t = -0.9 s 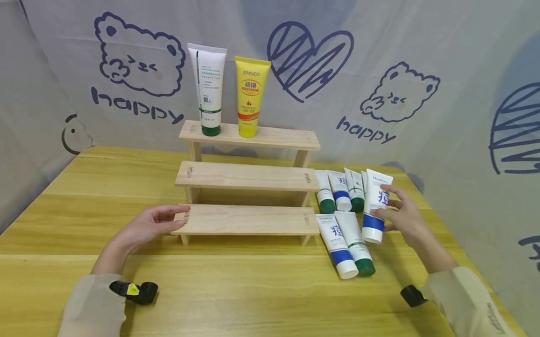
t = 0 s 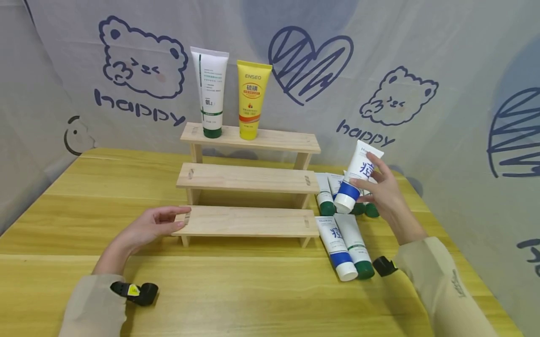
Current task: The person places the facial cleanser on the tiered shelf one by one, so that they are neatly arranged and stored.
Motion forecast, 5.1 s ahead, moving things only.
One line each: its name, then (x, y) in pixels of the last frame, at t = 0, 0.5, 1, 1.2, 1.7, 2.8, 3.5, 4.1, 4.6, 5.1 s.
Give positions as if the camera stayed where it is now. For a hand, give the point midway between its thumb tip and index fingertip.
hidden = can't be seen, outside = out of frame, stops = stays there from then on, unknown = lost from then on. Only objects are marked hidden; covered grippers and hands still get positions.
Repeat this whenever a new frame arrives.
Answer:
white tube with blue band: (357, 178) (349, 155) (337, 136) (331, 127) (323, 111) (294, 102) (290, 102) stops
right hand: (352, 164) (350, 148) (339, 129) (334, 122) (321, 108) (290, 106) (292, 107) (299, 127) (306, 143) (310, 160)

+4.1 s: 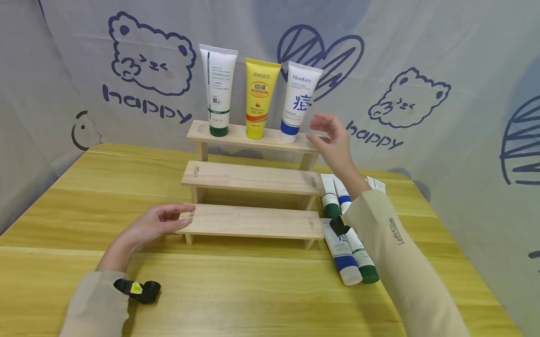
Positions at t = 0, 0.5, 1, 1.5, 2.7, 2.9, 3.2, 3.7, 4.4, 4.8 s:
right hand: (307, 127) (313, 143) (317, 161) (327, 181) (346, 220) (350, 221) (353, 227) (352, 231) (352, 233) (358, 231)

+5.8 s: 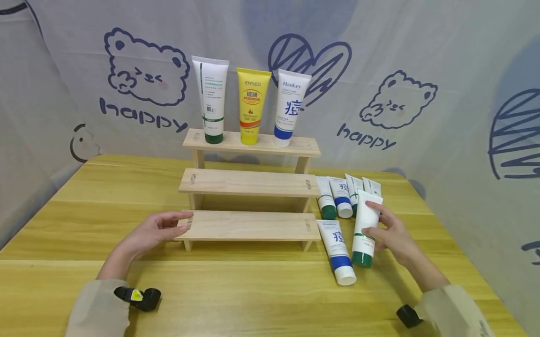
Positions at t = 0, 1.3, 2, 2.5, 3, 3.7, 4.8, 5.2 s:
white tube with green cap: (366, 228) (327, 190) (294, 176) (283, 165) (264, 153) (228, 144) (209, 145) (209, 145)
right hand: (358, 213) (330, 178) (299, 167) (286, 160) (266, 150) (227, 144) (222, 160) (236, 167)

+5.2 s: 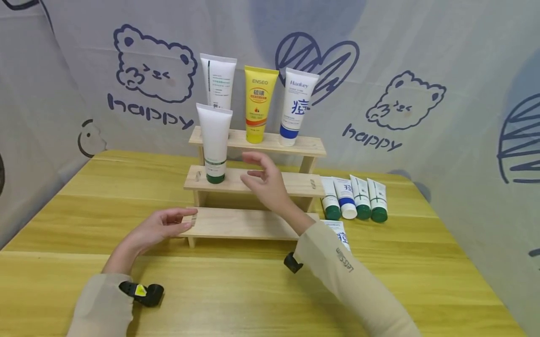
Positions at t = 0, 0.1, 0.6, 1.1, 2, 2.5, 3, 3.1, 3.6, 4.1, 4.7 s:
white tube with blue band: (338, 235) (338, 235) (338, 235) (338, 235) (338, 235) (338, 235) (338, 235) (338, 235) (338, 235) (337, 251) (340, 244)
right hand: (242, 165) (247, 167) (267, 180) (287, 195) (314, 217) (334, 228) (337, 237) (336, 238) (331, 237) (328, 238) (335, 233)

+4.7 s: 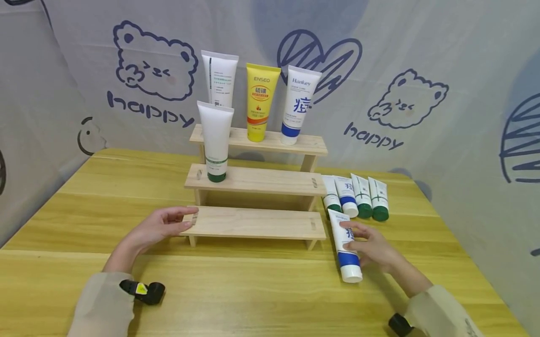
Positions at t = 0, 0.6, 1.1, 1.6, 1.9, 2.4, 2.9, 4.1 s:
white tube with blue band: (345, 245) (347, 229) (348, 213) (343, 201) (338, 193) (323, 179) (304, 165) (263, 145)
right hand: (336, 232) (339, 217) (340, 203) (340, 192) (337, 185) (323, 171) (305, 158) (261, 144)

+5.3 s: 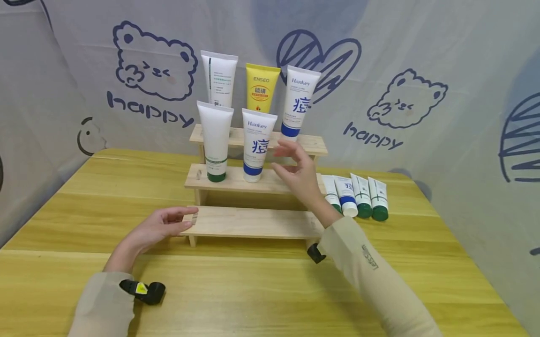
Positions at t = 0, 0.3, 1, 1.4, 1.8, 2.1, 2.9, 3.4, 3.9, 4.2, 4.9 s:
right hand: (273, 154) (279, 164) (296, 182) (308, 190) (322, 202) (333, 206) (363, 203) (377, 197) (375, 195) (372, 197) (370, 198)

